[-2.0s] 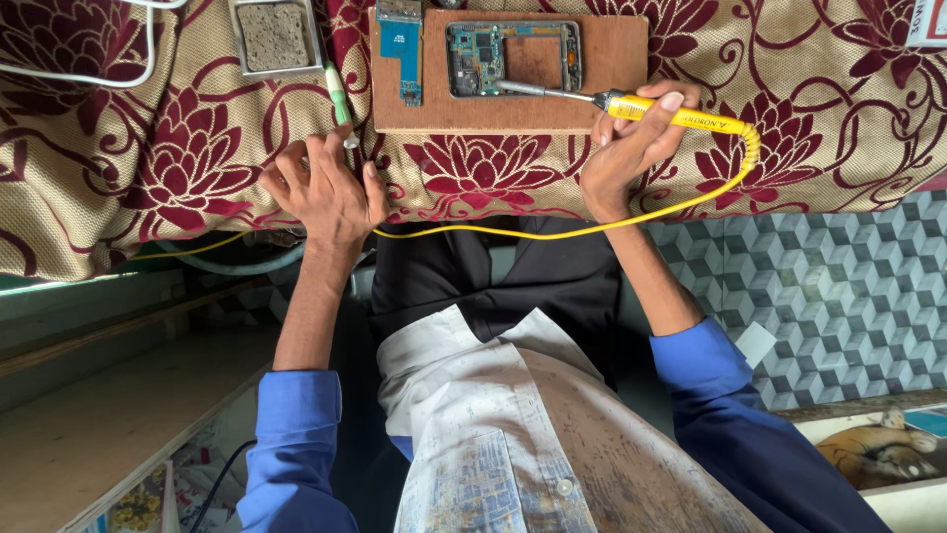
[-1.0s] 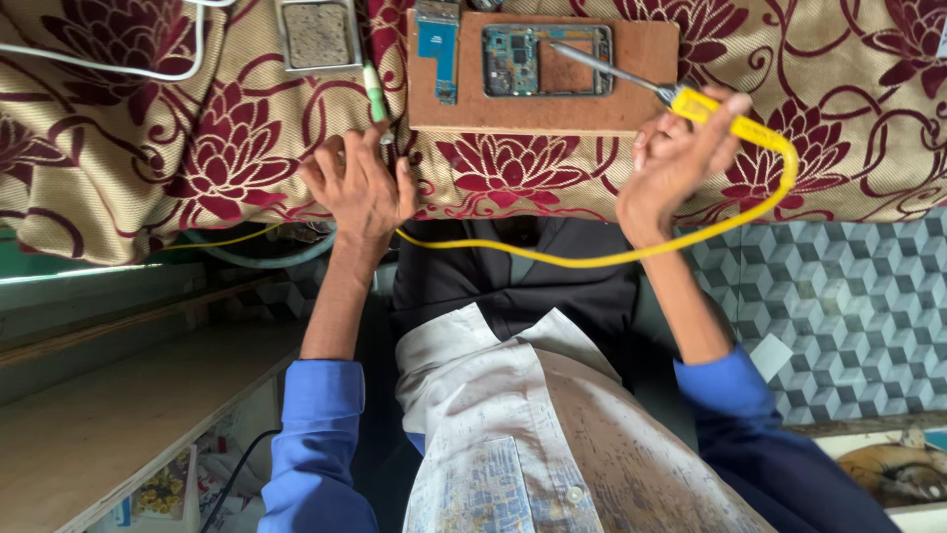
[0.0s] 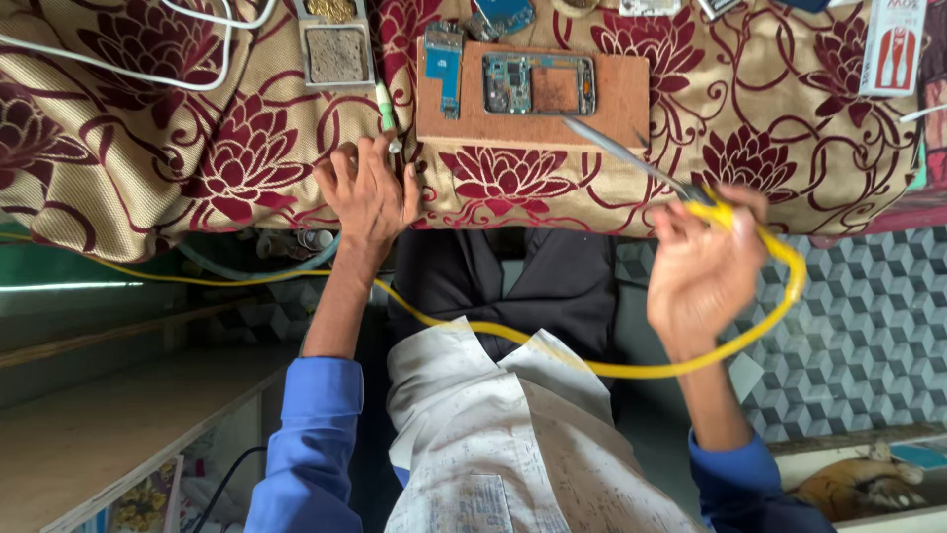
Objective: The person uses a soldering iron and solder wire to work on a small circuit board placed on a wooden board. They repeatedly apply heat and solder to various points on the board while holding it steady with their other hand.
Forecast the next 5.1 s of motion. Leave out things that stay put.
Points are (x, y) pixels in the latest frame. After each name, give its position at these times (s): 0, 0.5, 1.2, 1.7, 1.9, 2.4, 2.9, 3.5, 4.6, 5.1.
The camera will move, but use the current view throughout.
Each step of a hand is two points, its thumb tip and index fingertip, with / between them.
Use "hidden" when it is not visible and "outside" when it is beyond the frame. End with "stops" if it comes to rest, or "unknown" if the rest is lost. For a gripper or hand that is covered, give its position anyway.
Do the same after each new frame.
yellow soldering iron: (704, 204) (666, 151) (570, 163) (570, 179) (578, 175) (578, 180) (593, 168) (652, 108) (637, 129) (635, 136)
left hand: (408, 162)/(384, 131) (406, 163)/(383, 131) (406, 165)/(380, 132) (408, 164)/(381, 131) (407, 163)/(381, 134) (404, 168)/(380, 133) (404, 167)/(380, 132) (408, 165)/(381, 135) (409, 171)/(385, 138) (385, 167)/(380, 161)
right hand: (752, 220)/(731, 197) (705, 157)/(682, 145) (578, 181)/(573, 158) (580, 202)/(567, 185) (586, 201)/(575, 182) (582, 206)/(569, 187) (599, 187)/(621, 164) (663, 139)/(682, 120) (663, 151)/(659, 127) (645, 150)/(650, 129)

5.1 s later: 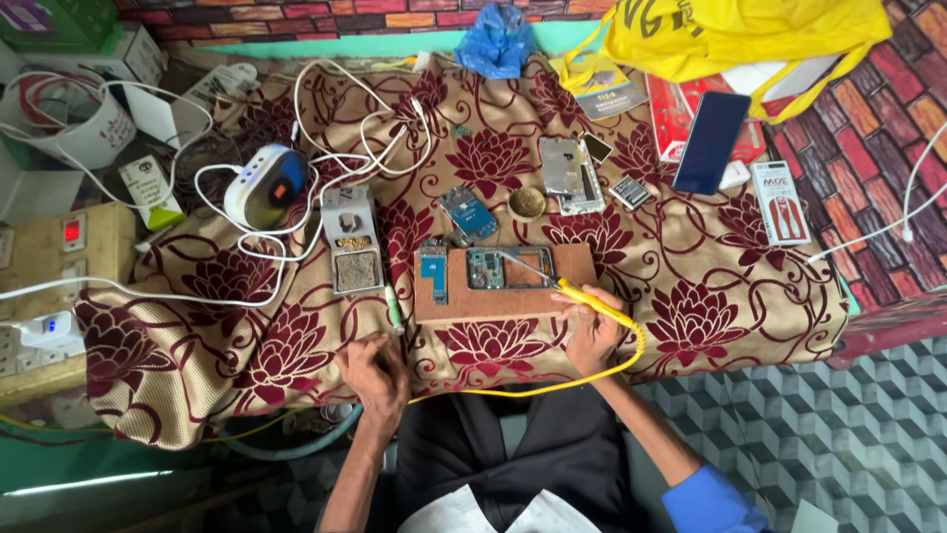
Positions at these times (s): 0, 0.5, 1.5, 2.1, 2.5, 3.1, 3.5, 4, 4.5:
yellow soldering iron: (574, 293) (579, 292) (578, 293) (573, 302) (579, 298) (588, 298) (582, 301) (575, 298) (552, 311)
left hand: (388, 338)/(383, 333) (582, 486)/(601, 437) (630, 488)/(600, 411) (619, 519)/(624, 466) (619, 516)/(621, 463) (618, 518)/(622, 467) (618, 514)/(619, 462) (594, 488)/(597, 429) (586, 502)/(598, 482)
right hand: (583, 302)/(585, 287) (588, 303)/(592, 288) (593, 305)/(590, 289) (592, 304)/(587, 292) (600, 302)/(592, 294) (615, 303)/(607, 294) (606, 308)/(601, 294) (589, 311)/(593, 304) (566, 316)/(570, 310)

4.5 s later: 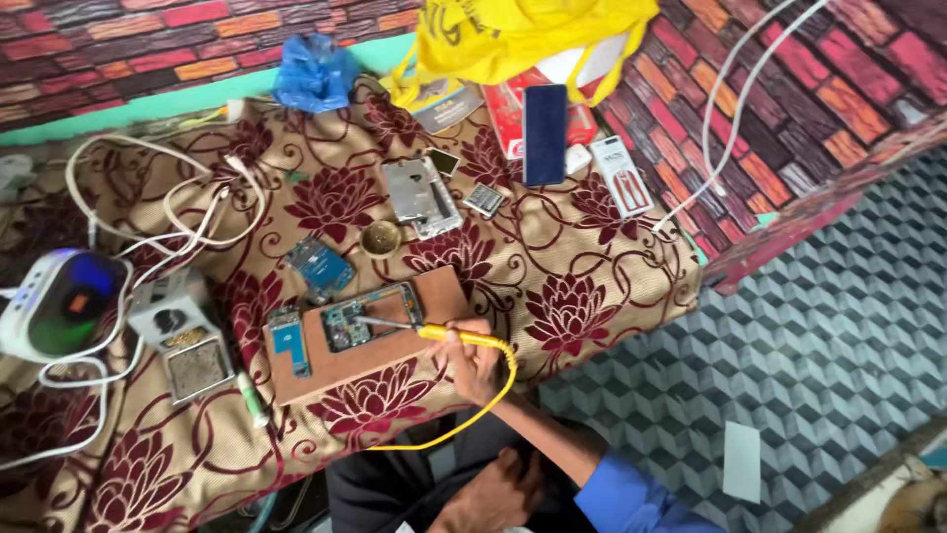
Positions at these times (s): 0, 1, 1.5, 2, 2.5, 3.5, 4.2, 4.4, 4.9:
green and white screwdriver: (252, 398) (252, 398) (252, 398) (252, 398) (252, 398) (250, 404) (242, 387) (294, 360) (308, 335)
left hand: (523, 504)/(530, 479) outside outside outside outside/(418, 508) (256, 429)/(217, 418) (230, 401)/(235, 389) (287, 368)/(285, 356) (309, 337)/(309, 322)
right hand: (451, 333)/(454, 326) (466, 333)/(479, 327) (466, 313)/(470, 318) (473, 323)/(459, 321) (467, 323)/(455, 320) stops

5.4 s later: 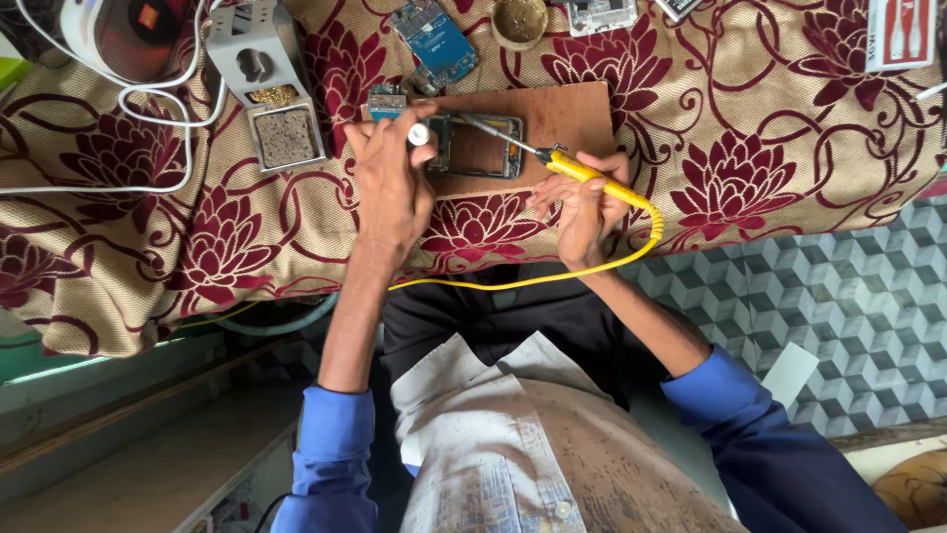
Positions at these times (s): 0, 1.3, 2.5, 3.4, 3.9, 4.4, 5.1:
yellow soldering iron: (570, 166) (569, 162) (543, 172) (624, 63) (583, 73) (576, 66) (639, 102)
green and white screwdriver: (423, 133) (414, 177) (399, 173) stops
phone frame with circuit board: (468, 145) (490, 127) stops
left hand: (420, 136)/(426, 106) (408, 178)/(377, 125) (407, 177)/(373, 128) (406, 170)/(373, 125) (406, 168)/(375, 125) (409, 168)/(378, 126) (409, 169)/(386, 132)
right hand: (602, 176)/(585, 160) (587, 178)/(583, 163) (556, 192)/(561, 176) (636, 74)/(638, 71) (591, 79)/(598, 78) (578, 76)/(586, 71) (674, 110)/(658, 109)

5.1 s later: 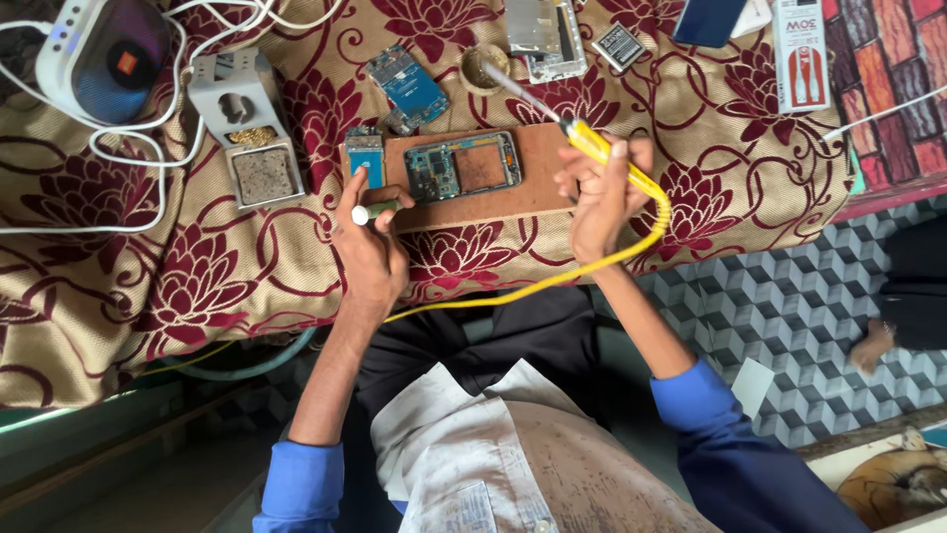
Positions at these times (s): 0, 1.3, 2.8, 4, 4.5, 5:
yellow soldering iron: (587, 141) (525, 205) (523, 204) (502, 177) (463, 125) (433, 141)
green and white screwdriver: (380, 209) (384, 210) (393, 208) (406, 210) (402, 207) (381, 201)
left hand: (385, 205)/(362, 171) (393, 202)/(367, 172) (403, 199)/(380, 172) (414, 209)/(388, 171) (403, 213)/(380, 170) (386, 196)/(361, 166)
right hand: (618, 147)/(604, 146) (545, 217)/(542, 201) (542, 212)/(536, 198) (509, 177)/(511, 172) (476, 108)/(488, 112) (475, 99)/(489, 95)

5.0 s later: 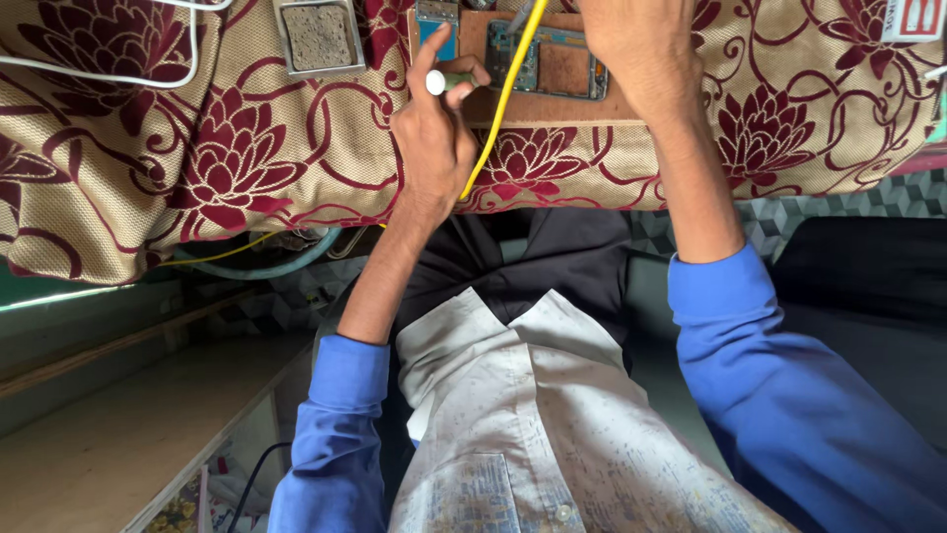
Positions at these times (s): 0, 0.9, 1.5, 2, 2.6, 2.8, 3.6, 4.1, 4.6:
yellow soldering iron: (521, 15) (638, 147) (648, 132) (615, 130) (604, 127) (604, 123) (608, 95) outside outside
green and white screwdriver: (454, 80) (466, 84) (458, 89) (462, 97) stops
phone frame with circuit board: (547, 62) (547, 62) (547, 62) (547, 62) (547, 62) (547, 62) (538, 49) (544, 41) (544, 41)
left hand: (459, 75)/(441, 28) (468, 84)/(470, 53) (447, 98)/(455, 61) (464, 91)/(465, 72) (467, 91)/(466, 73) (473, 93)/(469, 73) (466, 92)/(468, 67) (458, 99)/(470, 66) (458, 104)/(471, 65)
right hand: outside (653, 178)/(660, 146) (662, 159)/(667, 130) (618, 158)/(631, 131) (611, 147)/(619, 118) (610, 143)/(616, 113) (619, 106)/(622, 84) outside outside

